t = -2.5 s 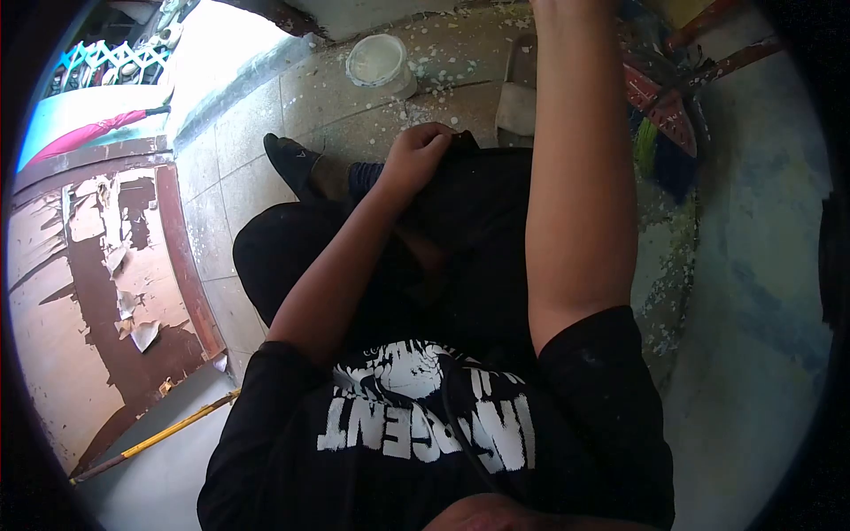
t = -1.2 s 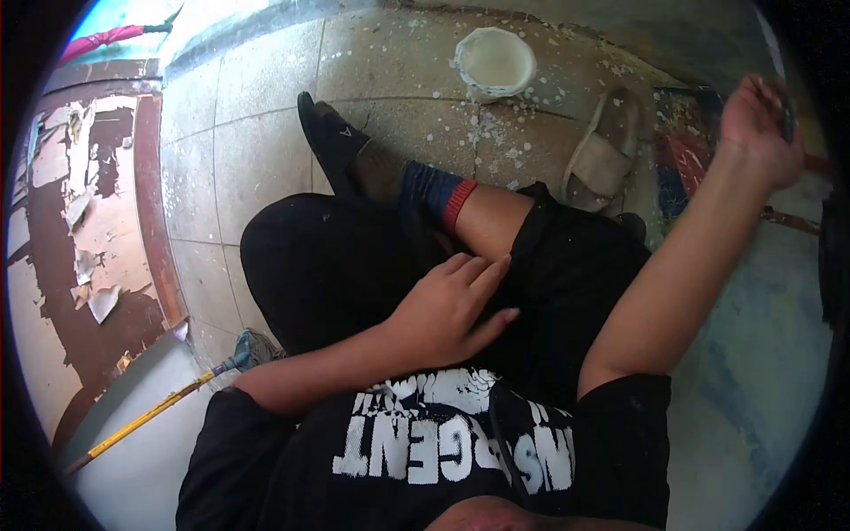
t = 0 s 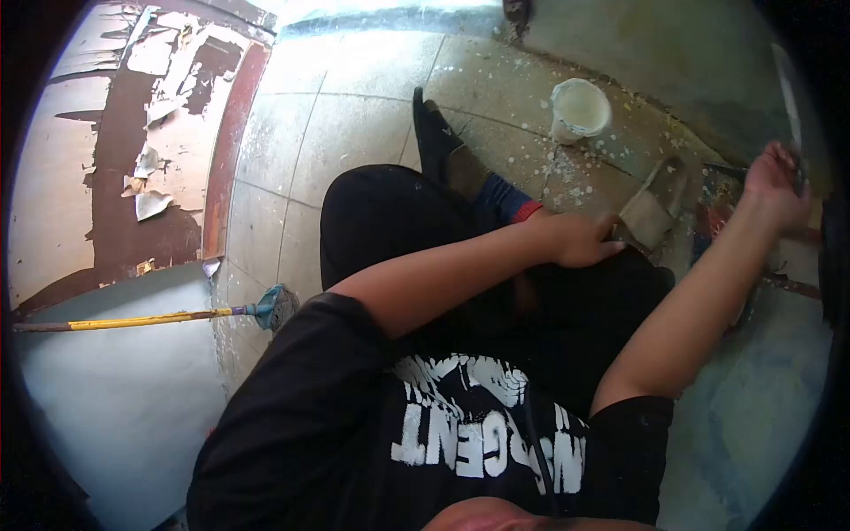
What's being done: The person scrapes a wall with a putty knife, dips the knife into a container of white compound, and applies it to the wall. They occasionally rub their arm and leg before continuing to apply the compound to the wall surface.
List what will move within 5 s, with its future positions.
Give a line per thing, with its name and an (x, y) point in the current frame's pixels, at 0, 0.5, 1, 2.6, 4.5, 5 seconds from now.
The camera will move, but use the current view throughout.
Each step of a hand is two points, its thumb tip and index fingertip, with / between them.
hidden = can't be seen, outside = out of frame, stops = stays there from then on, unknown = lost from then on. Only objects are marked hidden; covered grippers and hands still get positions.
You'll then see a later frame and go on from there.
white-coated paintbrush with grey handle: (793, 117) (796, 122) hidden (733, 151) hidden hidden
left hand: (619, 246)/(608, 223) (451, 219)/(426, 169) (498, 91)/(473, 101) (464, 59)/(465, 78) unknown

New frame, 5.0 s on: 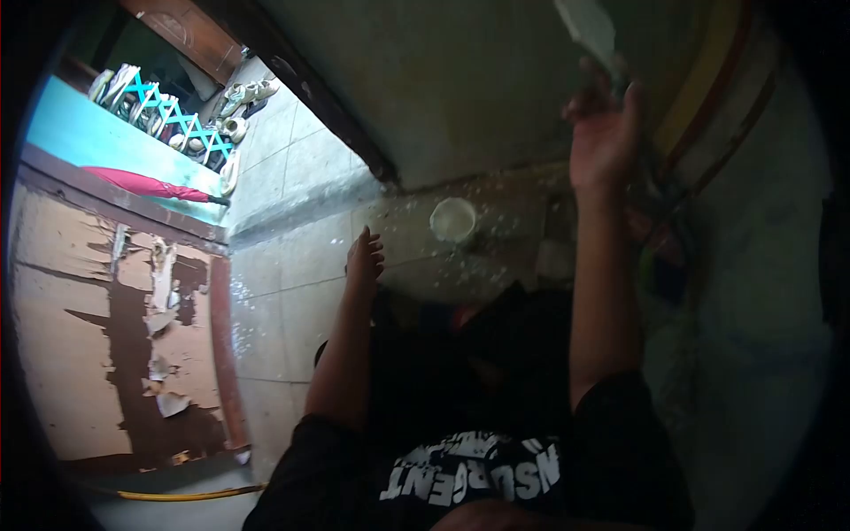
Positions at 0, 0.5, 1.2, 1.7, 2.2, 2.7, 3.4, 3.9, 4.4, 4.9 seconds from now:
white-coated paintbrush with grey handle: (602, 50) (544, 148) (444, 49) (452, 151) (464, 103) (480, 99) (449, 147) (437, 218) (434, 205) (444, 207)
left hand: (364, 222)/(377, 228) (384, 228)/(379, 228) (388, 228)/(383, 228) (391, 229)/(387, 231) (391, 231)/(388, 235) (398, 232)/(391, 234) (397, 235)/(393, 239) (402, 237)/(398, 241) (402, 237)/(397, 242) (396, 233)/(393, 237)
right hand: (638, 87)/(610, 61) (558, 145)/(557, 143) (487, 81)/(476, 84) (461, 140)/(465, 145) (494, 118)/(495, 118) (502, 103)/(499, 104) (470, 127)/(474, 136) (427, 204)/(447, 203) (421, 192)/(451, 197) (430, 194)/(456, 196)

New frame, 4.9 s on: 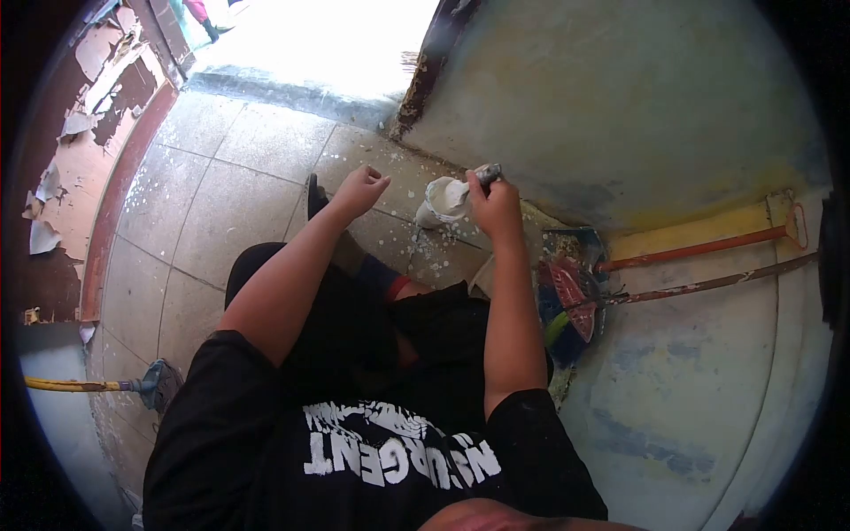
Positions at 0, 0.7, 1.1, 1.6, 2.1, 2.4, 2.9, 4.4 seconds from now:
white-coated paintbrush with grey handle: (467, 189) (469, 188) (469, 187) (471, 187) (473, 185) (474, 184) (474, 184) (483, 180)
right hand: (469, 171)/(480, 187) (473, 168)/(480, 181) (476, 167)/(482, 185) (479, 168)/(487, 176) (480, 165)/(490, 186) (482, 165)/(490, 178) (481, 164)/(491, 185) (489, 163)/(493, 183)

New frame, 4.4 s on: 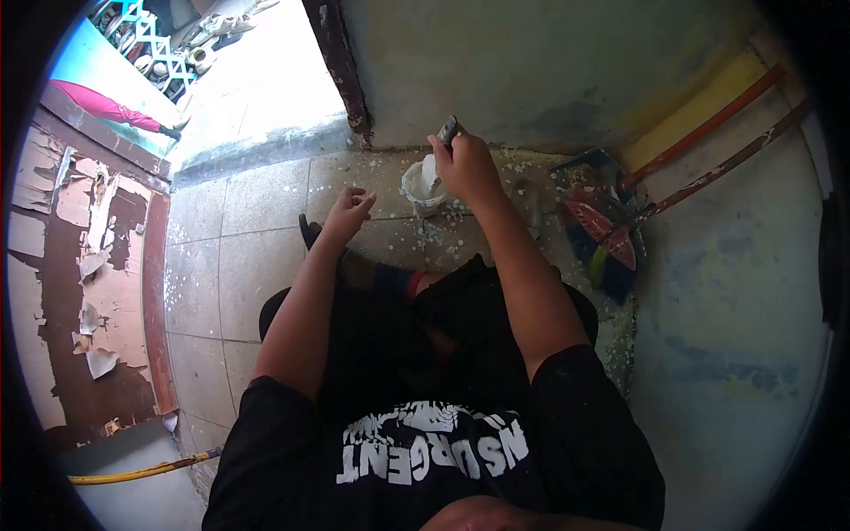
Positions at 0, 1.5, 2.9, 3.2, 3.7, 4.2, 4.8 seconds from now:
white-coated paintbrush with grey handle: (436, 154) (450, 145) (431, 158) (426, 162) (425, 164) (420, 163) (417, 172)
left hand: (375, 191)/(364, 190) (374, 192)/(363, 193) (373, 193)/(364, 195) (373, 193)/(364, 195) (394, 207)/(387, 183) (401, 217)/(397, 184) (401, 219)/(397, 183)
right hand: (432, 136)/(449, 151) (456, 122)/(467, 135) (426, 140)/(448, 154) (417, 146)/(435, 153) (408, 149)/(436, 144) (410, 145)/(436, 154) (408, 153)/(437, 166)

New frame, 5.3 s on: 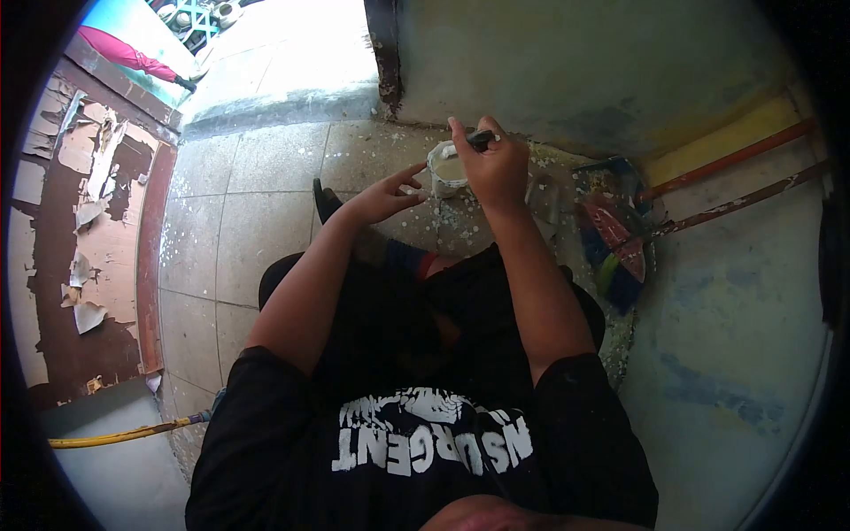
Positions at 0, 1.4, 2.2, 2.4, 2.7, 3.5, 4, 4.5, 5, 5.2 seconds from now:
white-coated paintbrush with grey handle: (462, 145) (456, 152) (455, 146) (462, 143) (469, 148) (477, 143) (483, 144) stops
right hand: (454, 124)/(479, 142) (450, 128)/(474, 144) (449, 129)/(474, 148) (460, 121)/(485, 143) (484, 116)/(498, 137) (489, 121)/(492, 134) (494, 121)/(497, 135) (504, 116)/(504, 128) (506, 126)/(503, 133) (505, 125)/(501, 131)

